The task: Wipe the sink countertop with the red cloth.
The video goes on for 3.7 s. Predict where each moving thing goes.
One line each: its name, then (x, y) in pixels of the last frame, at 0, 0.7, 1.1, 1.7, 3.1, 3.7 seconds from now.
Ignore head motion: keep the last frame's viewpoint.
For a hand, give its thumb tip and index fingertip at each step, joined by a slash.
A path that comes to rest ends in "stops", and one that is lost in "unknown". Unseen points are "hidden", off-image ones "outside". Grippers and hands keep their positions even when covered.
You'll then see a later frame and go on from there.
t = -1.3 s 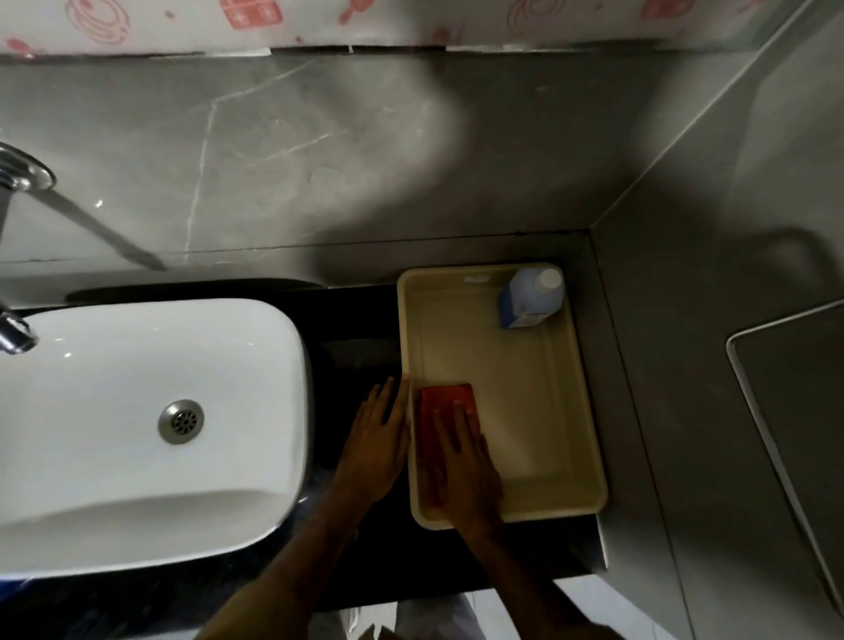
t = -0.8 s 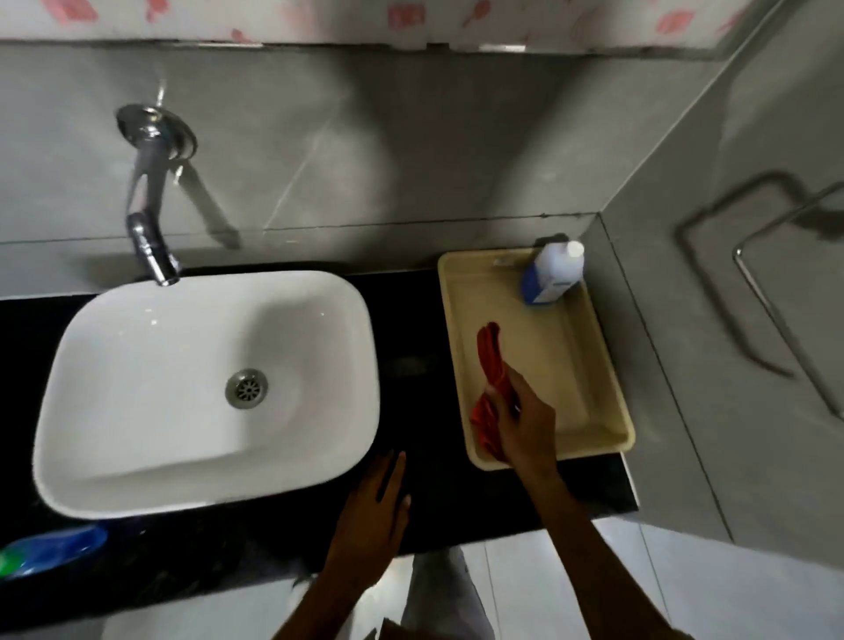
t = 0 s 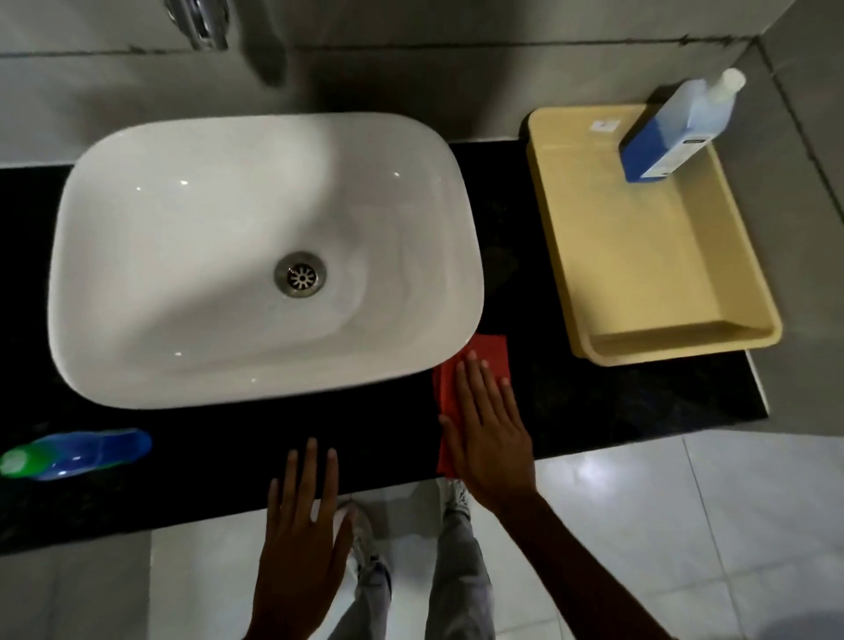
red cloth: (471, 396) (418, 425) (316, 453) (340, 454) (526, 398) (617, 294)
left hand: (351, 515)/(328, 459) (295, 541)/(276, 488) (231, 573)/(206, 519) (223, 574)/(192, 524) (433, 493)/(402, 449) (624, 387)/(592, 334)
right hand: (448, 414)/(470, 367) (391, 430)/(418, 385) (296, 478)/(309, 423) (327, 485)/(342, 428) (531, 390)/(528, 343) (623, 276)/(616, 245)

